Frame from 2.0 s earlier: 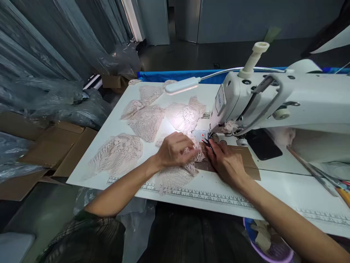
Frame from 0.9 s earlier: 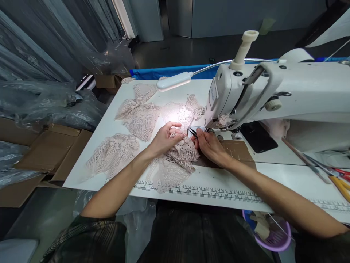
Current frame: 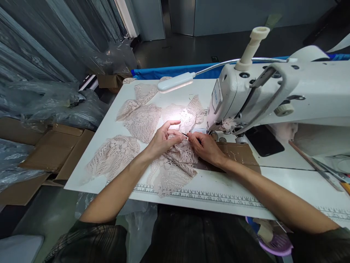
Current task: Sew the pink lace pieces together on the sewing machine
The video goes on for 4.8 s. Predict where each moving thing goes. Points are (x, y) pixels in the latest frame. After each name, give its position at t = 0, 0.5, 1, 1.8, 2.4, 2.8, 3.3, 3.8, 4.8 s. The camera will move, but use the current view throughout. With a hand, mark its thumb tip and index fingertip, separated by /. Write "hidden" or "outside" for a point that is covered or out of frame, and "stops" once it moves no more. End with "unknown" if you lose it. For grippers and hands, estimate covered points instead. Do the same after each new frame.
blue thread snips: (188, 136) (195, 140) (194, 138) (194, 141) (242, 170) stops
pink lace piece: (175, 164) (175, 166) (174, 167) (172, 166) (155, 190) (162, 190) (158, 197) (160, 194) (155, 183)
left hand: (185, 139)/(181, 124) (188, 146)/(186, 127) (183, 141)/(180, 122) (180, 136)/(176, 118) (133, 201)/(127, 193) (156, 222)/(157, 222) (172, 183)/(170, 180) (165, 173)/(162, 169) (159, 168)/(154, 164)
right hand: (186, 134)/(194, 147) (185, 143)/(185, 143) (197, 135)/(195, 149) (198, 139)/(192, 150) (200, 159)/(192, 155) (175, 151)/(174, 153) (173, 168)/(173, 166) (178, 170)/(170, 172) (163, 177)/(169, 168)

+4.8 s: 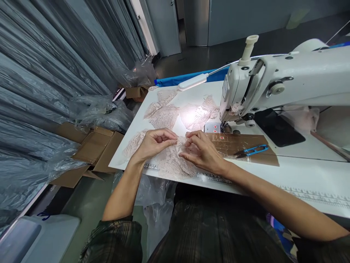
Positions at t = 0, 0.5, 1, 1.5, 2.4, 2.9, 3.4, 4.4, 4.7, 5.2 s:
pink lace piece: (176, 157) (176, 157) (182, 156) (183, 155) (183, 156) (183, 156) (184, 157) (179, 154) (186, 160) (165, 169)
left hand: (179, 144)/(175, 143) (179, 145)/(175, 143) (183, 143)/(179, 142) (185, 142)/(180, 139) (184, 140)/(181, 138) (186, 141)/(180, 129) (185, 141)/(181, 127) (181, 136)/(174, 123) (181, 171)/(180, 160) (141, 162)/(145, 158)
right hand: (182, 154)/(186, 148) (181, 159)/(179, 144) (188, 150)/(196, 150) (187, 142)/(193, 144) (186, 142)/(193, 144) (186, 142)/(193, 142) (186, 141)/(192, 137) (189, 140)/(191, 139) (186, 143)/(192, 144) (168, 159)/(171, 156)

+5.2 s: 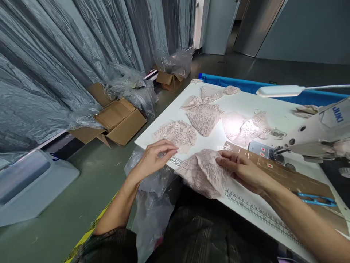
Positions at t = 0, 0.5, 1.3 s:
pink lace piece: (203, 172) (223, 173) (223, 172)
left hand: (177, 153)/(180, 151) (182, 140)/(180, 143) (214, 154)/(216, 134)
right hand: (214, 165)/(212, 161) (247, 168)/(240, 161) (238, 161)/(240, 167)

